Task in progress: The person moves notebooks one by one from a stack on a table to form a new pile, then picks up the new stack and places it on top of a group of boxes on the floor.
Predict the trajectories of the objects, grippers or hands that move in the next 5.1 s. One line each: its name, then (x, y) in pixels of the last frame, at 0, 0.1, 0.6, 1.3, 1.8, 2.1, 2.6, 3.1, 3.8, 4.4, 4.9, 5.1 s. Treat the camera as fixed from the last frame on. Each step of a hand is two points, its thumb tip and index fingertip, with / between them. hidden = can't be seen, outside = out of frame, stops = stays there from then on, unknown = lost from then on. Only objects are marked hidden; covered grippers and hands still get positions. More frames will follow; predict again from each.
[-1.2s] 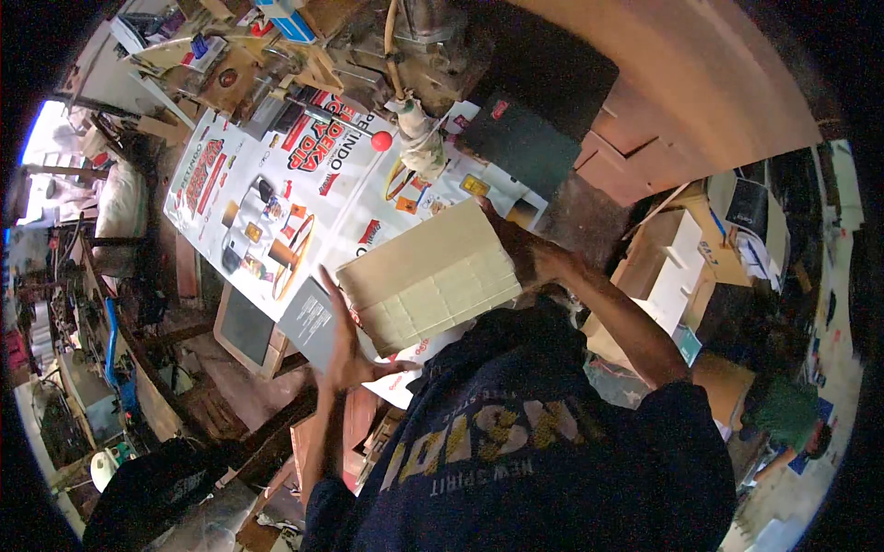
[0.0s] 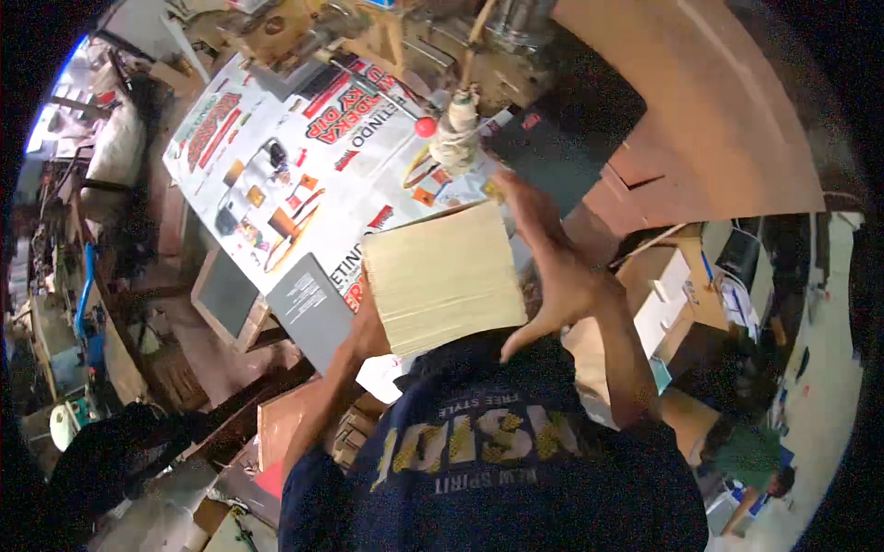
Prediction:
stack of cream-white notebooks: hidden hidden (443, 282) (438, 272) (431, 276) (434, 264) (528, 309) (668, 334) (687, 349) (673, 316) (669, 304) (670, 300)
right hand: (506, 343)/(498, 190) (530, 351)/(530, 200) (505, 312)/(461, 203) (485, 304)/(484, 229) (487, 309)/(484, 238) (482, 297)/(479, 233) (602, 352)/(582, 302) (688, 366)/(672, 349) (692, 378)/(684, 370) (680, 336)/(673, 331) (684, 321)/(679, 316) (685, 317)/(679, 311)

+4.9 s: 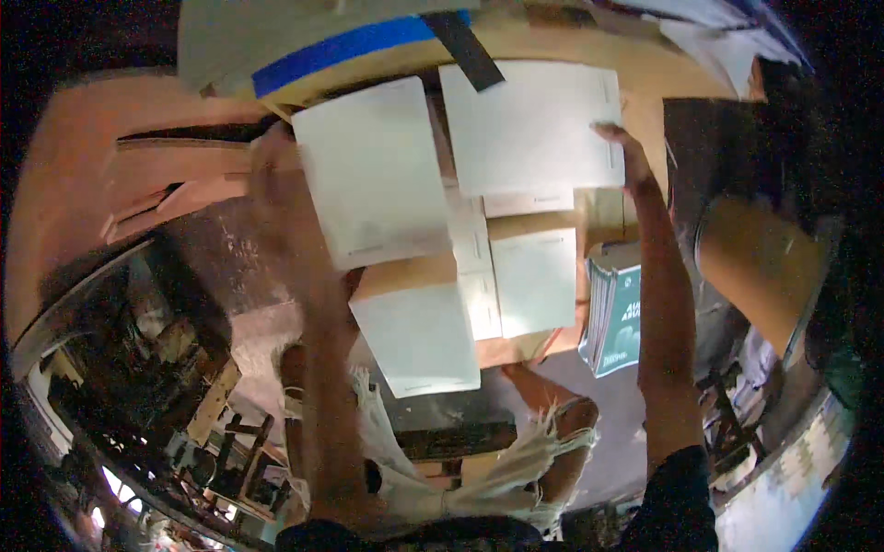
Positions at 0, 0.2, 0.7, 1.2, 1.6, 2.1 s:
stack of cream-white notebooks: (532, 127) (523, 123) (521, 133) (499, 125) (513, 129) (528, 124)
left hand: (390, 173)/(335, 127) (348, 181)/(308, 152) (369, 185)/(331, 152) (350, 193)/(314, 162) (355, 165)/(323, 135) (320, 108)/(281, 58)
right hand: (602, 131)/(584, 124) (593, 124)/(572, 119) (607, 144)/(579, 123) (587, 108)/(560, 107) (588, 115)/(570, 105) (501, 112)/(479, 114)

